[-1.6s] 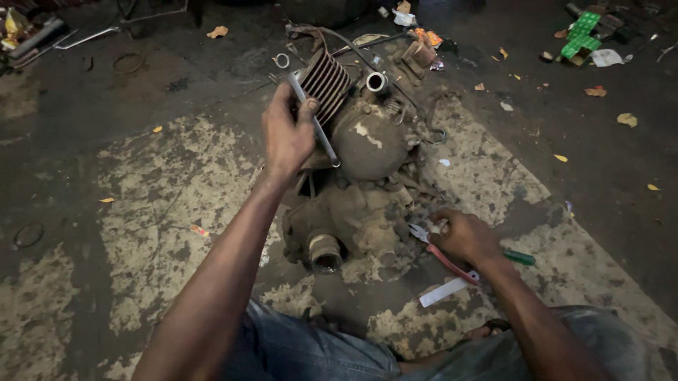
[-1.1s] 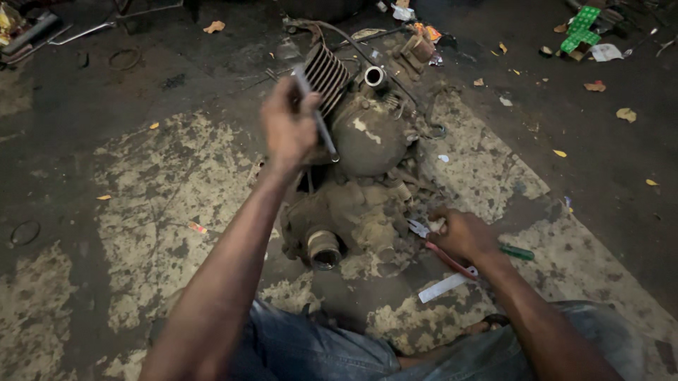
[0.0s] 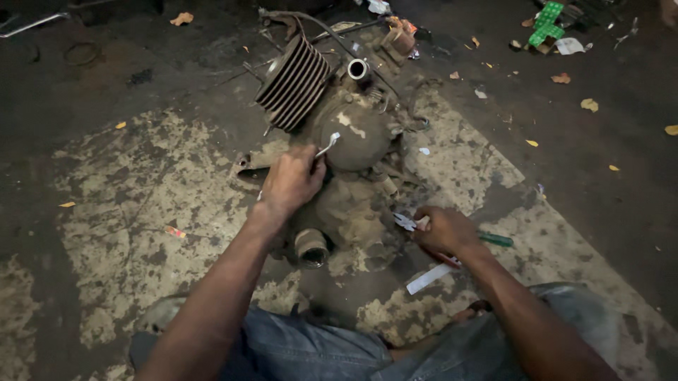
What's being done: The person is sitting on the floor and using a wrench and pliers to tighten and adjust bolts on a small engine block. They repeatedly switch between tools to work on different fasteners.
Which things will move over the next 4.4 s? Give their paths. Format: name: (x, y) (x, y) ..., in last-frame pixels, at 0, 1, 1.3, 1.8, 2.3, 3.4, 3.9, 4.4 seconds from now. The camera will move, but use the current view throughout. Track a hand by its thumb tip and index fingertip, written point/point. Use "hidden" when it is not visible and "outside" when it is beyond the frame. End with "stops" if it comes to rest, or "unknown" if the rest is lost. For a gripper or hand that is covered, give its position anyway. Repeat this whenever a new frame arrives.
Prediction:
silver ring wrench: (301, 166) (304, 168) (303, 168) (298, 173) (317, 183) (305, 201) (300, 199) (296, 197)
left hand: (322, 162)/(314, 156) (326, 163)/(322, 152) (320, 157)/(315, 146) (309, 156)/(307, 159) (324, 158)/(328, 160) (308, 169)/(314, 171) (308, 166)/(313, 169) (308, 163)/(311, 169)
right hand: (413, 236)/(418, 219) (359, 176)/(364, 160) (323, 159)/(329, 135) (329, 165)/(329, 152) (332, 161)/(337, 150) (322, 179)/(320, 167) (323, 179)/(317, 158) (325, 179)/(323, 162)

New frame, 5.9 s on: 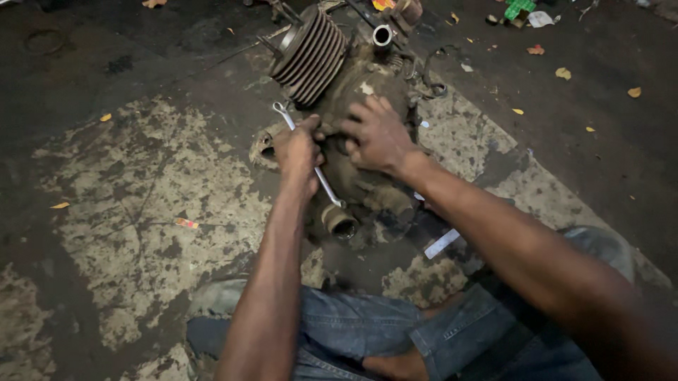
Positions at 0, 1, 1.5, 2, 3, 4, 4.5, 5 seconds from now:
left hand: (314, 118)/(317, 127) (320, 122)/(320, 127) (321, 122)/(323, 125) (321, 123)/(324, 124) (321, 122)/(321, 127) (306, 116)/(305, 120) (296, 114)/(296, 119) (292, 114)/(295, 122)
right hand: (350, 143)/(336, 123) (337, 135)/(336, 116) (339, 135)/(341, 119) (342, 137)/(338, 120) (347, 138)/(338, 117) (343, 139)/(340, 124) (346, 145)/(335, 127) (350, 146)/(337, 128)

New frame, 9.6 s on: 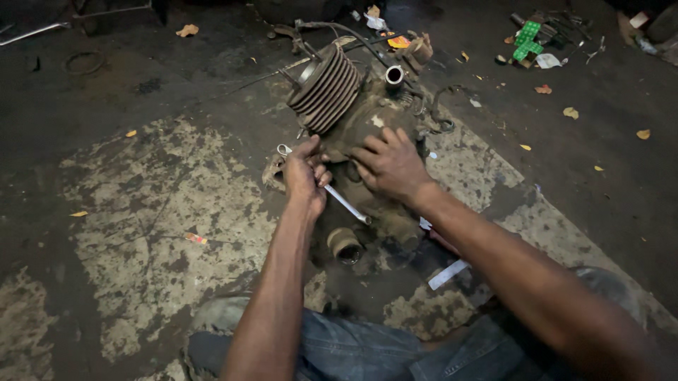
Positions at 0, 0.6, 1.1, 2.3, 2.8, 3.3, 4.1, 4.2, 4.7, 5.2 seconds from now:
silver ring wrench: (324, 185) (321, 178) (324, 180) (319, 151) (325, 91) (326, 74) (332, 73) stops
red-handled pliers: (441, 238) (441, 238) (441, 238) (448, 220) (468, 206) (485, 184) (468, 167) (467, 169) (484, 147) (462, 82)
left hand: (313, 138)/(316, 148) (296, 132)/(306, 141) (299, 134)/(308, 142) (286, 122)/(296, 113) (295, 70)/(301, 68) (311, 46)/(306, 44) (320, 53)/(321, 41) (320, 53)/(324, 43) (331, 52)/(326, 49) (331, 51)/(328, 52)
right hand: (359, 168)/(352, 150) (364, 174)/(352, 157) (368, 167)/(367, 152) (436, 223)/(442, 216) (455, 204)/(463, 214) (473, 181)/(474, 191) (458, 162)/(449, 169) (457, 165)/(450, 172) (469, 164)/(473, 139) (463, 101)/(438, 71)

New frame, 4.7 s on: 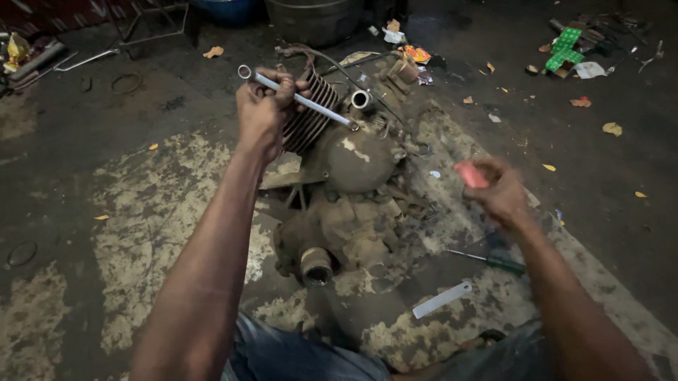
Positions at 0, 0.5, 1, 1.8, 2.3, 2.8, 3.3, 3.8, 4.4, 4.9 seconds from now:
silver ring wrench: (300, 98) (297, 99) (295, 103) (299, 93) (295, 97) (298, 100) (292, 120) (287, 145) (297, 83) (318, 77)
red-handled pliers: (471, 176) (374, 124) (367, 119) (365, 80) (350, 72) (348, 75) (275, 93) (253, 156) (441, 108) (425, 107)
left hand: (289, 80)/(285, 78) (291, 79)/(289, 80) (288, 82)/(287, 83) (333, 113)/(313, 95) (337, 112)/(318, 104) (334, 108)/(319, 103) (313, 116)/(311, 114) (266, 156)/(290, 141) (334, 103)/(315, 97) (343, 104)/(329, 92)
right hand: (465, 191)/(472, 163) (419, 132)/(393, 98) (410, 125)/(390, 105) (380, 109)/(380, 65) (371, 103)/(372, 66) (351, 90)/(357, 57) (301, 111)/(293, 75) (260, 179)/(268, 135) (432, 121)/(442, 89) (417, 126)/(428, 90)

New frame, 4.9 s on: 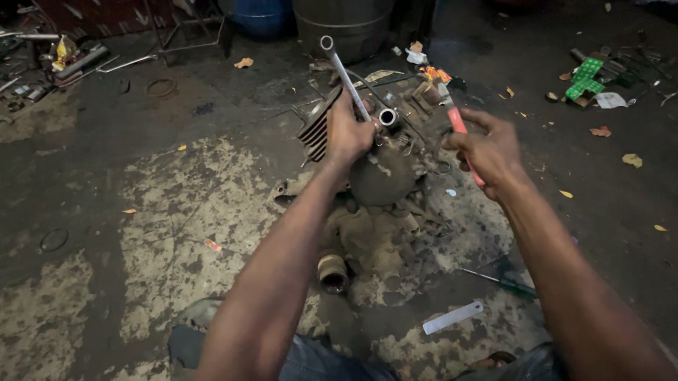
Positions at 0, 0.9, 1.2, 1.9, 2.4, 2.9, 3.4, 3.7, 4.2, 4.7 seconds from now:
silver ring wrench: (353, 92) (331, 114) (330, 117) (320, 149) (331, 121) (357, 94) (356, 90) (336, 104) (315, 110) (387, 91)
red-handled pliers: (461, 129) (422, 97) (391, 98) (296, 162) (459, 110) (468, 136) (453, 137) (422, 102) (483, 130) (476, 233)
left hand: (374, 120)/(362, 108) (363, 122)/(348, 119) (361, 123)/(349, 120) (312, 160)/(344, 147) (365, 125)/(349, 123) (380, 117)/(366, 94) (371, 119)/(360, 95) (362, 122)/(347, 113) (348, 122)/(335, 119) (405, 101)/(379, 95)
right hand: (447, 146)/(459, 112) (414, 120)/(418, 80) (390, 113)/(403, 69) (304, 167)/(313, 142) (437, 131)/(455, 83) (446, 154)/(459, 120) (436, 152)/(445, 114) (399, 125)/(413, 80) (452, 156)/(467, 108) (458, 242)/(464, 227)

